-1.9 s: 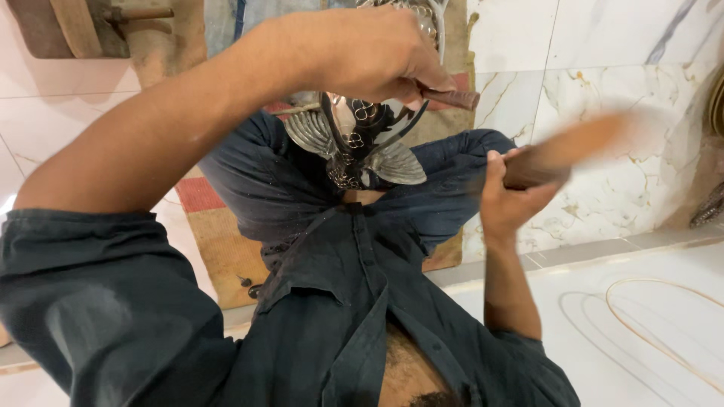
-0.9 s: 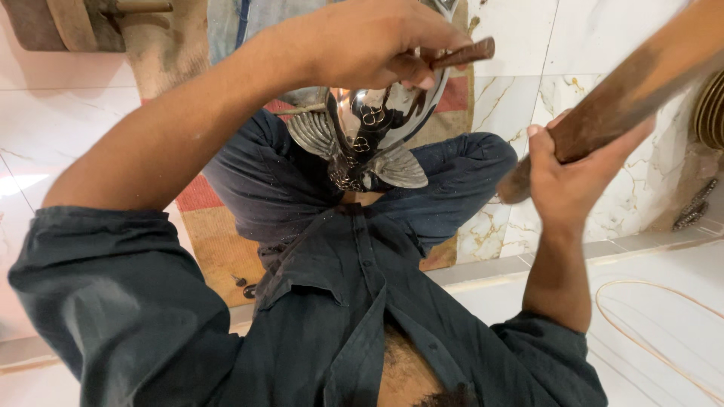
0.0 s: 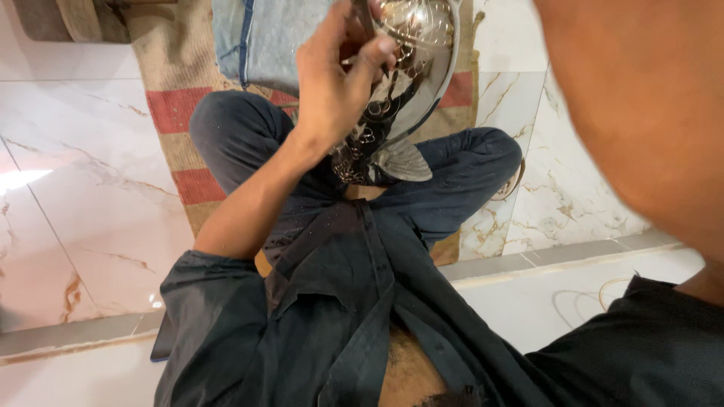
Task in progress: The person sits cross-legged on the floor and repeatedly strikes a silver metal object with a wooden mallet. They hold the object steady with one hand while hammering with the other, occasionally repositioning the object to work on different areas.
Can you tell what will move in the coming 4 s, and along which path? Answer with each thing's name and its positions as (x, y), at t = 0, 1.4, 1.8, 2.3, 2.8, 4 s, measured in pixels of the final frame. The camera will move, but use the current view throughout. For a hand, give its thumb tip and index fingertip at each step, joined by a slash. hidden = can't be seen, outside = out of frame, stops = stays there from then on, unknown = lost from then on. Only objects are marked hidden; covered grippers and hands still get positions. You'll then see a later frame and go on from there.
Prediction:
long wooden mallet stick: hidden (569, 126) (623, 118) (619, 16) hidden (554, 113)
small metal chisel: (366, 23) (446, 21) (442, 37) (402, 18) (348, 43) (436, 37)
left hand: (386, 38)/(377, 9) (427, 63)/(466, 14) (419, 68)/(462, 21) (409, 48)/(406, 16) (373, 49)/(358, 23) (427, 80)/(435, 51)
right hand: (603, 72)/outside (511, 145)/(580, 123) (549, 113)/(643, 78) (590, 68)/(649, 8) (570, 47)/outside (524, 151)/(591, 112)

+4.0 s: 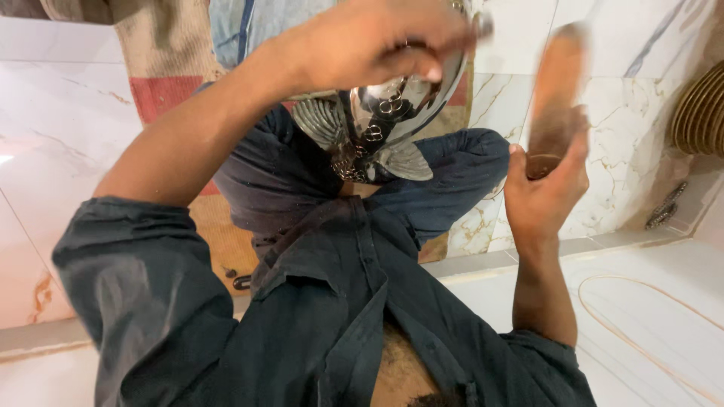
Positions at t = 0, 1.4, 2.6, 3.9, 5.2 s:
long wooden mallet stick: (553, 119) hidden (560, 40) (554, 34) hidden
small metal chisel: (452, 40) (350, 45) (413, 47) (368, 33) (262, 50)
left hand: (441, 82)/(451, 53) (369, 48)/(359, 24) (408, 75)/(403, 50) (387, 56)/(386, 30) (281, 50)/(285, 34)
right hand: (522, 154)/(589, 119) (559, 59)/(587, 2) (585, 100)/(605, 34) (555, 72)/(575, 24) unknown

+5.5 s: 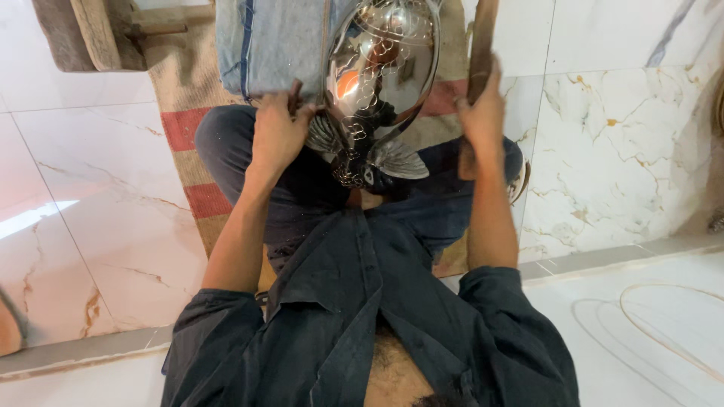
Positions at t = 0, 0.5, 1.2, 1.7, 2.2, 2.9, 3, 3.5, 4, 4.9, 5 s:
long wooden mallet stick: (480, 74) (452, 80) (480, 108) (469, 150) (468, 162) (420, 171) (417, 173) (397, 183) (525, 180) (525, 146) (529, 143)
small metal chisel: (294, 99) (286, 99) (283, 123) (307, 118) (345, 56) (351, 24) (349, 33) (361, 61) (343, 48) (476, 91) (475, 92)
silver metal elephant figure: (379, 79) (378, 74) (387, 83) (418, 94) (467, 79) (442, 83) (440, 87) (418, 123) (424, 122) stops
left hand: (317, 96)/(298, 87) (318, 97)/(290, 97) (323, 102)/(318, 108) (338, 102)/(334, 115) (366, 52)/(340, 65) (360, 30)/(335, 34) (358, 36)/(334, 39) (358, 69)/(340, 66) (366, 64)/(338, 41) (468, 113)/(486, 75) (468, 113)/(488, 74)
right hand: (449, 85)/(498, 15) (432, 78)/(444, 25) (486, 78)/(473, 43) (458, 145)/(459, 114) (480, 140)/(488, 113) (425, 156)/(402, 132) (418, 158)/(399, 139) (371, 189)/(388, 144) (488, 183)/(515, 164) (499, 175)/(538, 141) (510, 167)/(555, 129)

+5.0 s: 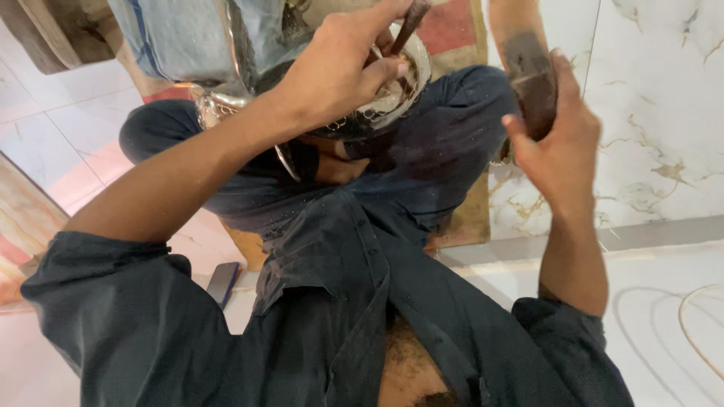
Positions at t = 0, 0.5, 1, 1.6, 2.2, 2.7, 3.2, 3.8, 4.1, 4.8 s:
long wooden mallet stick: (532, 85) (527, 66) (535, 147) (546, 136) (557, 41) outside (523, 92) (513, 148) (480, 119) (547, 46)
small metal chisel: (405, 32) (429, 40) (444, 95) (445, 68) (409, 21) (368, 46) (431, 64) (443, 65) (435, 41) (412, 28)
left hand: (403, 65)/(417, 2) (412, 70)/(448, 25) (419, 104)/(439, 99) (426, 89)/(473, 54) (407, 54)/(408, 21) (383, 65)/(370, 26) (412, 91)/(435, 59) (425, 76)/(459, 51) (419, 70)/(452, 24) (409, 58)/(406, 30)
right hand: (509, 120)/(569, 60) (522, 99)/(577, 29) (470, 153)/(522, 127) (483, 142)/(557, 104) (534, 89)/(561, 6) (574, 36)/outside (507, 131)/(563, 78) (478, 163)/(533, 135) (480, 157)/(512, 106) (541, 84)/(567, 1)

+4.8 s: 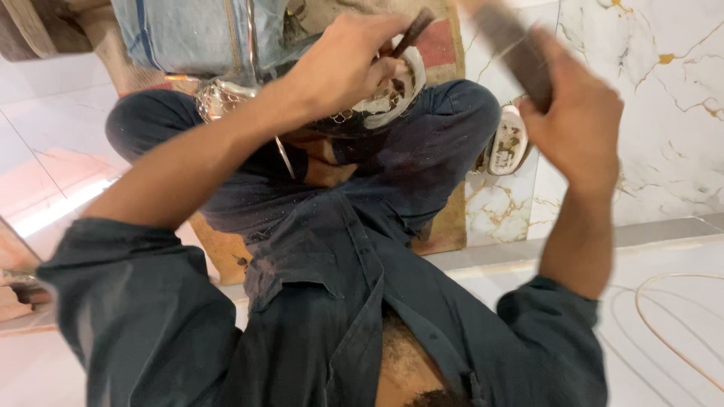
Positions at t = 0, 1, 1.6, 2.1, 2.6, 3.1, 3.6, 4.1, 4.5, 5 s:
long wooden mallet stick: (523, 62) (503, 41) (523, 75) (546, 126) (460, 142) (526, 61) (505, 50) (548, 140) (550, 99) (527, 92)
small metal chisel: (407, 38) (353, 54) (381, 54) (424, 91) (395, 45) (395, 41) (337, 71) (323, 108) (341, 80) (393, 66)
left hand: (403, 65)/(401, 40) (367, 70)/(354, 50) (387, 78)/(385, 46) (405, 112)/(427, 89) (400, 69)/(407, 26) (387, 68)/(395, 31) (361, 78)/(347, 62) (337, 93)/(330, 88) (365, 78)/(350, 66) (386, 88)/(397, 61)
right hand: (517, 96)/(540, 23) (551, 65)/(552, 35) (538, 98)/(538, 48) (480, 152)/(538, 118) (442, 174)/(485, 132) (508, 91)/(553, 22) (522, 76)/(500, 12) (426, 85)/(358, 62) (514, 71)/(463, 39) (519, 124)/(539, 64)

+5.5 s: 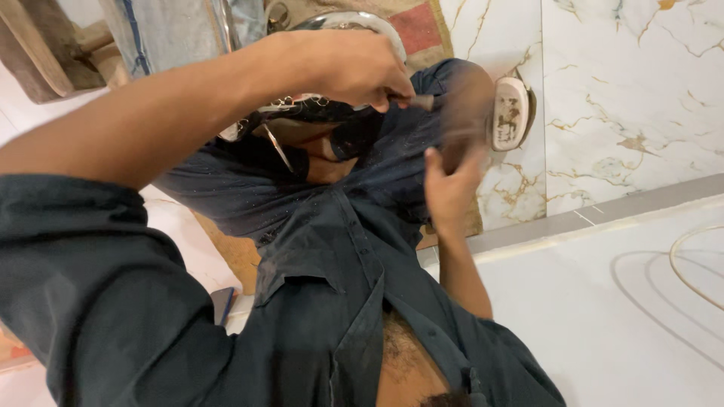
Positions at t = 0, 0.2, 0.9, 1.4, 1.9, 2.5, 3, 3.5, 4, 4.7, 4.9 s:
long wooden mallet stick: (464, 130) (456, 130) (430, 70) (408, 85) (432, 138) (446, 165) (450, 105) (462, 38) (438, 34) (448, 120) (422, 112)
small metal chisel: (409, 99) (407, 108) (223, 91) (192, 82) (398, 96) (394, 104) (388, 47) (306, 51) (325, 42) (367, 68) (376, 81)
silver metal elephant figure: (311, 85) (311, 85) (320, 69) (312, 79) (305, 86) stops
left hand: (381, 111)/(398, 102) (385, 109)/(405, 105) (237, 73)/(222, 67) (222, 71)/(201, 63) (375, 112)/(410, 91) (372, 111)/(392, 107) (373, 65)/(394, 31) (329, 56)/(307, 34) (335, 59)/(328, 31) (356, 85)/(377, 58) (366, 99)/(386, 81)
right hand: (428, 149)/(484, 123) (421, 151)/(468, 131) (392, 73)/(441, 19) (378, 81)/(414, 35) (404, 173)/(453, 130) (401, 175)/(460, 149) (440, 146)/(480, 93) (458, 68)/(468, 3) (465, 61)/outside (429, 129)/(473, 90) (412, 148)/(462, 111)

